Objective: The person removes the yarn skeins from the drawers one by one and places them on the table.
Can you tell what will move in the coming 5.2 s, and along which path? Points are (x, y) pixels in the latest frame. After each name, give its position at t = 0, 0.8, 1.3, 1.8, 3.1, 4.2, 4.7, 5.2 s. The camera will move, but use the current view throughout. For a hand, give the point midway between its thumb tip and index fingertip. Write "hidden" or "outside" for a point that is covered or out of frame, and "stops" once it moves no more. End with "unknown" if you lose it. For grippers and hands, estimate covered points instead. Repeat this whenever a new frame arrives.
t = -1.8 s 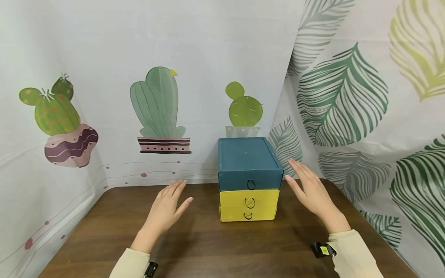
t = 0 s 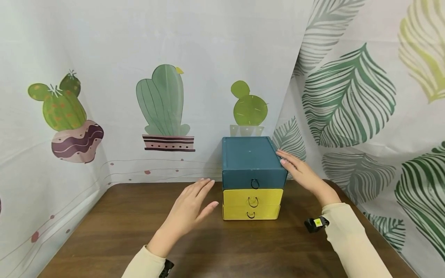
teal drawer: (255, 179) (255, 179) (255, 178) (255, 179) (258, 187) (261, 196) stops
left hand: (216, 193) (245, 189) (255, 189) (254, 190) (257, 203) (262, 218) (262, 219) (261, 215)

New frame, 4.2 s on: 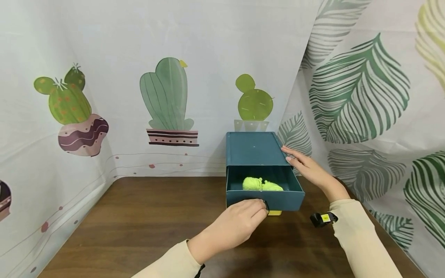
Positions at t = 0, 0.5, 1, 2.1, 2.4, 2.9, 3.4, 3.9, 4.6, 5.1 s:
small lime green yarn skein: (252, 184) (252, 184) (252, 184) (252, 184) (253, 183) (253, 183) (253, 178) (241, 161) (216, 159) (208, 173)
left hand: (266, 215) (265, 216) (265, 212) (260, 186) (258, 187) (258, 189) (258, 182) (245, 165) (217, 160) (211, 175)

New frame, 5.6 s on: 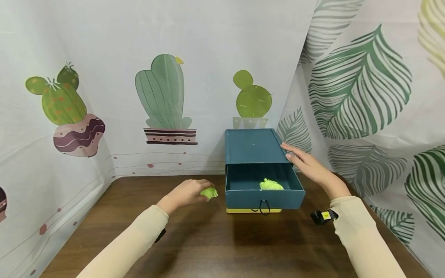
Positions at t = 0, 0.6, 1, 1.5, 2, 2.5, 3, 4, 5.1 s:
left hand: (212, 194) (209, 201) (211, 202) (211, 201) (208, 195) (207, 182) (221, 169) (269, 180) (275, 189)

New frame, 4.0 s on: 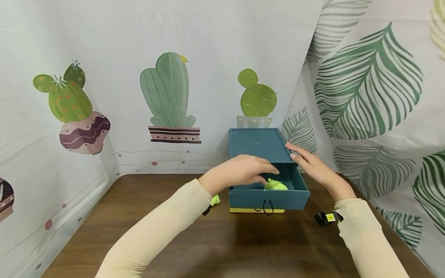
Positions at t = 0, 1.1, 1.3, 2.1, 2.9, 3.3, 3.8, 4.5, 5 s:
larger lime green yarn skein: (275, 185) (277, 187) (276, 186) (271, 177) (263, 167) (249, 159) (232, 159) (213, 170) (198, 186)
left hand: (273, 181) (279, 189) (276, 188) (271, 180) (264, 171) (249, 162) (231, 162) (211, 172) (196, 187)

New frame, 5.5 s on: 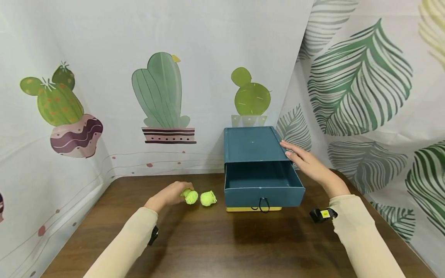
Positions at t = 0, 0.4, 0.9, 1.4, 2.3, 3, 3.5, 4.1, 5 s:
teal drawer: (264, 189) (264, 189) (264, 189) (264, 189) (264, 189) (264, 189) (264, 189) (263, 183) (259, 172)
left hand: (190, 197) (191, 200) (190, 199) (188, 192) (229, 173) (271, 213) (270, 211) (268, 202) (261, 185)

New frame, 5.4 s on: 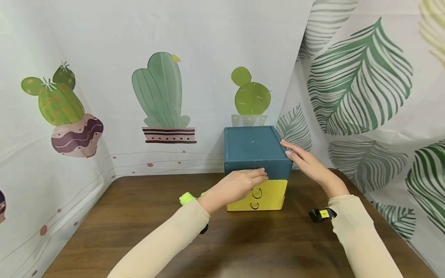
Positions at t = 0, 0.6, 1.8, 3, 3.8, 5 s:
yellow drawer: (257, 189) (257, 189) (257, 189) (260, 198) (262, 210) (263, 212)
left hand: (261, 182) (262, 190) (258, 202) (261, 220) (265, 235) (266, 233)

